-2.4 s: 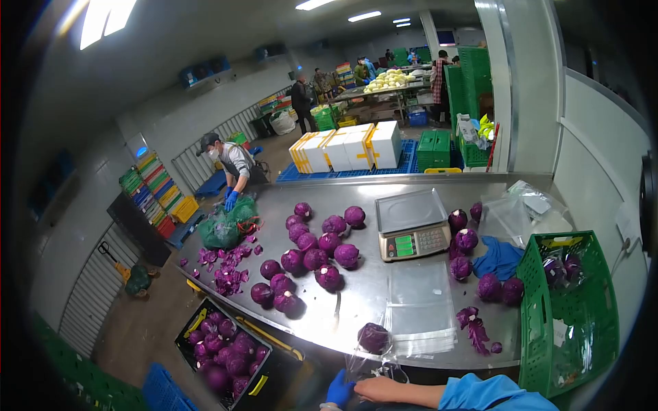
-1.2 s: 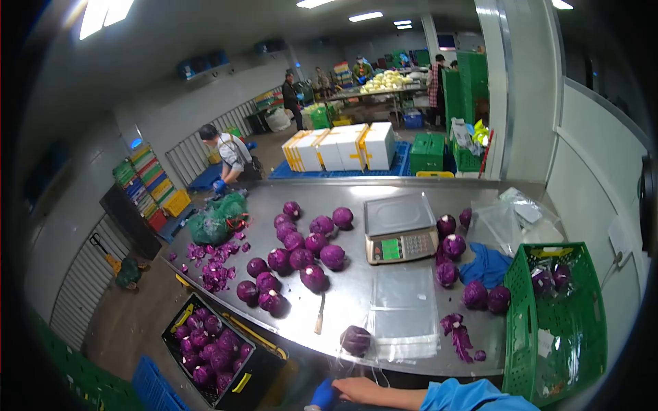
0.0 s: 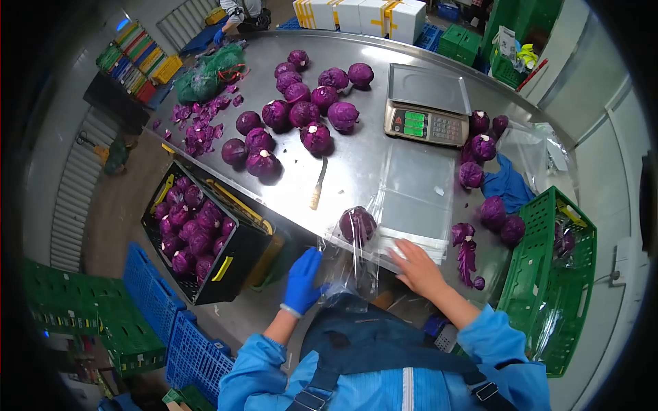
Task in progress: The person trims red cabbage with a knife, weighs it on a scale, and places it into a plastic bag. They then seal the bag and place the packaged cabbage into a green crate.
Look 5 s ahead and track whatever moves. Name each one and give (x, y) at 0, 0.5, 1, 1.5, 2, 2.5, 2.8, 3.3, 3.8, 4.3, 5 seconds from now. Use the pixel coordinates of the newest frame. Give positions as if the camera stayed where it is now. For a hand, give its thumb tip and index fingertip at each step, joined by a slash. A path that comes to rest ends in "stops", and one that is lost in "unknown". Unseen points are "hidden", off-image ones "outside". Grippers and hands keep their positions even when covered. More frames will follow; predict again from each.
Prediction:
red cabbage in clear bag: (357, 228) (360, 230) (349, 234) (365, 231) (516, 231) (545, 233) (538, 243) hidden hidden hidden hidden
red cabbage: (360, 74) (360, 74) (360, 74) (360, 74) (360, 74) (360, 74) (360, 74) (360, 74) (360, 74) (358, 73) (422, 80)
clear plastic bag: hidden hidden hidden hidden hidden hidden (426, 218) (424, 216) (384, 181) (384, 179) (388, 157)
left hand: (327, 280)/(323, 255) (316, 231)/(328, 239) (314, 239)/(320, 239) (344, 191)/(357, 211) (506, 204)/(504, 191) (448, 217)/(446, 217) (411, 218)/(411, 212) (417, 215)/(417, 213) (348, 170)/(348, 169) (362, 195)/(371, 185) (356, 170)/(363, 166)
right hand: (400, 278)/(392, 255) (388, 215)/(381, 228) (361, 247)/(343, 220) (366, 223)/(365, 213) (533, 240)/(525, 229) (557, 237)/(547, 231) (538, 237)/(542, 238) (478, 221)/(480, 211) (405, 209)/(404, 212) (353, 82)/(351, 59) (410, 85)/(412, 62)

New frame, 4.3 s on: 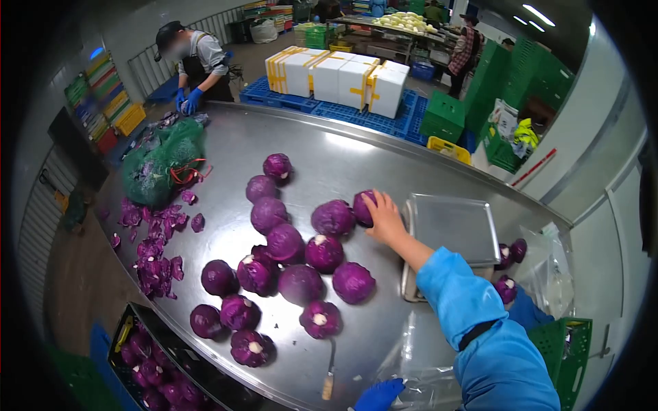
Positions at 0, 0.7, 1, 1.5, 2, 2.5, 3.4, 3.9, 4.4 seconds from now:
red cabbage: (333, 218) (333, 218) (333, 218) (345, 214) (405, 388) (429, 398) outside outside outside
red cabbage: (367, 208) (456, 228) (462, 234) stops
clear plastic bag: (416, 375) (425, 357) (423, 358) (393, 352) (425, 351) (436, 375) outside outside outside
left hand: (393, 395)/(402, 383) (387, 375)/(394, 368) (388, 376)/(400, 366) (394, 383)/(404, 371) (410, 391)/(418, 371) (410, 409)/(429, 384) outside outside outside
right hand: (368, 232)/(365, 197) (447, 244)/(453, 210) (400, 235)/(406, 195) (353, 205)/(357, 203) (438, 381)/(422, 370) (424, 410)/(447, 393) outside outside outside

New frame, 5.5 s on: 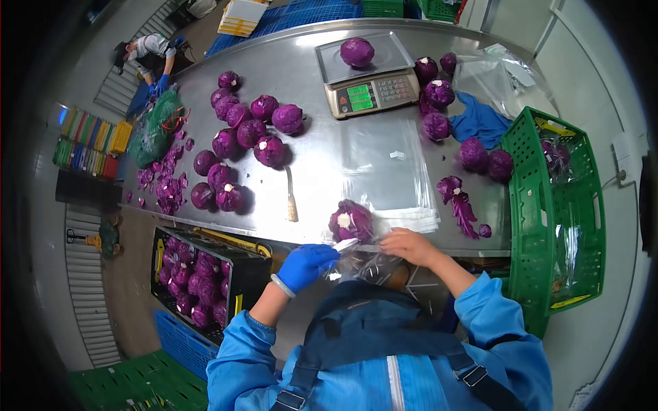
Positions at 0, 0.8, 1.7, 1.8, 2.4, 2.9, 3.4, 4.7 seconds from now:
red cabbage: (351, 222) (352, 229) (572, 181) (573, 192) (565, 191) stops
red cabbage: (357, 52) (357, 52) (357, 52) (357, 52) (357, 52) (357, 52) (357, 52) (354, 192)
clear plastic bag: (357, 245) (345, 233) (573, 170) (574, 181) (565, 187) stops
clear plastic bag: hidden hidden hidden hidden (391, 187) (358, 160) (308, 145) (318, 159)
left hand: (331, 262)/(336, 251) (315, 220)/(319, 200) (426, 176)/(428, 171) (409, 186)/(411, 183) (385, 203)/(384, 200) (328, 162)/(329, 161) (291, 150)/(292, 144) (337, 187)/(339, 172)
right hand: (391, 249)/(386, 244) (351, 237)/(343, 202) (600, 188)/(586, 169) (596, 195)/(584, 183) (569, 168)/(570, 168) (366, 173)/(369, 177) (298, 147)/(306, 156) (364, 168)/(345, 172)

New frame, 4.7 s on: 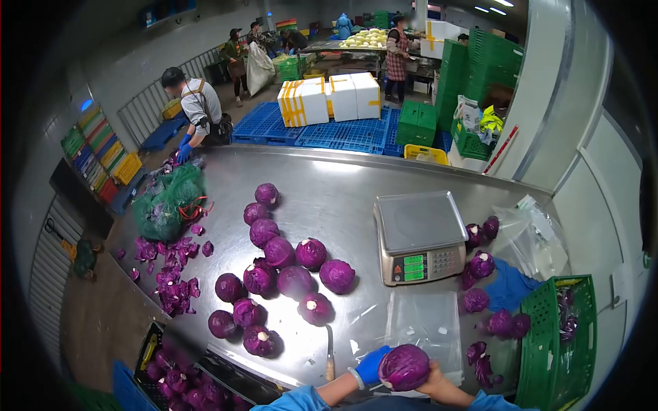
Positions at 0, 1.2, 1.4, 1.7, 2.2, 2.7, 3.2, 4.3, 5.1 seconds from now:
red cabbage: (404, 367) (379, 381) (385, 384) (390, 398) (386, 396) (392, 402) (388, 399) (380, 388) (378, 389)
clear plastic bag: (378, 339) (388, 400) (389, 410) outside outside outside outside (381, 402) (363, 391)
left hand: (396, 369)/(398, 354) outside/(360, 406) outside outside outside outside outside outside (334, 391)/(335, 392)
right hand: (431, 361)/(402, 353) outside/(415, 400) outside/(426, 403) outside outside outside outside (410, 400)/(407, 397) (378, 403)/(369, 380)

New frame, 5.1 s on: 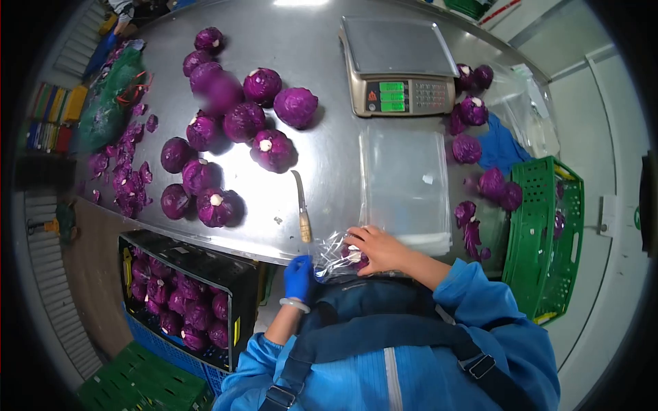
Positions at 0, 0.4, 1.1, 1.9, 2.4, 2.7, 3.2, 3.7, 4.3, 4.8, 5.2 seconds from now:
red cabbage: (359, 252) (365, 252) (566, 227) hidden hidden hidden hidden hidden hidden hidden hidden
red cabbage: (244, 121) (244, 121) (244, 121) (244, 121) (244, 121) (244, 121) (232, 120) (364, 222) (376, 227) (353, 228) (357, 263)
clear plastic bag: (341, 255) (363, 247) (567, 216) hidden hidden hidden hidden hidden hidden hidden hidden
clear plastic bag: hidden hidden hidden (411, 200) (386, 228) (372, 234) (353, 222) (351, 184) (357, 201) (372, 245) (367, 279)
left hand: (308, 257)/(310, 258) (338, 236)/(342, 233) (482, 231)/(484, 214) (402, 229)/(402, 225) (379, 214)/(380, 206) (372, 230)/(377, 221) (353, 231)/(362, 223) (360, 222)/(362, 199) (364, 250)/(381, 219) (338, 263)/(355, 242) (343, 315)/(324, 298)
right hand: (361, 271)/(347, 240) (365, 250)/(358, 226) (576, 242)/(565, 226) (480, 249)/(479, 238) (390, 225)/(384, 218) (238, 132)/(259, 100) (230, 112)/(240, 102) (387, 206)/(358, 199) (397, 246)/(409, 223) (409, 243)/(419, 244) (416, 293)/(430, 292)

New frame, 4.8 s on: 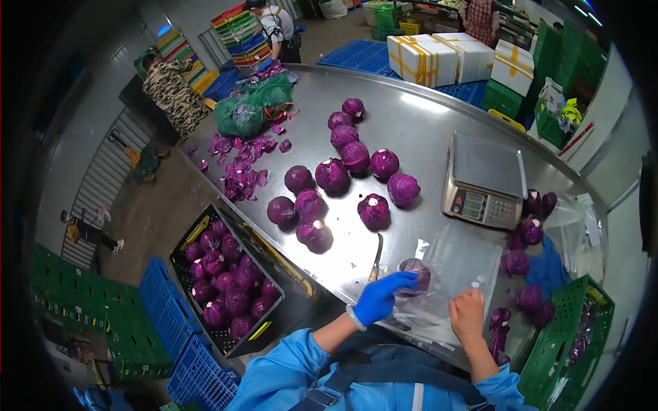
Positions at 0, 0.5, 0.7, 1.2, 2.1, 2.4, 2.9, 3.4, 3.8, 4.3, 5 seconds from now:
red cabbage: (413, 276) (402, 309) (405, 314) (398, 315) (397, 312) (400, 310) (394, 304) (418, 298) (553, 344) (557, 351) hidden
clear plastic bag: (422, 293) (404, 325) (403, 333) (393, 329) (393, 333) (398, 312) (386, 307) (414, 292) (561, 333) (562, 347) hidden
clear plastic bag: hidden hidden hidden hidden hidden hidden hidden hidden (452, 294) (447, 307) (428, 294)
left hand: (392, 296)/(413, 281) (369, 348)/(364, 325) (369, 358)/(361, 336) (368, 359)/(364, 338) (368, 354)/(376, 339) (362, 317)/(374, 321) (359, 308)/(362, 303) (389, 267)/(399, 276) (410, 313)/(423, 289) (421, 313)/(425, 301) (420, 300)/(427, 296)
right hand: (448, 304)/(455, 308) (436, 353)/(447, 357) (399, 383)/(404, 372) (374, 380)/(378, 372) (428, 358)/(420, 346) (433, 313)/(428, 319) (396, 319)/(391, 292) (436, 284)/(425, 285) (574, 341)/(565, 329) (566, 350)/(554, 348) (442, 325)/(438, 315)

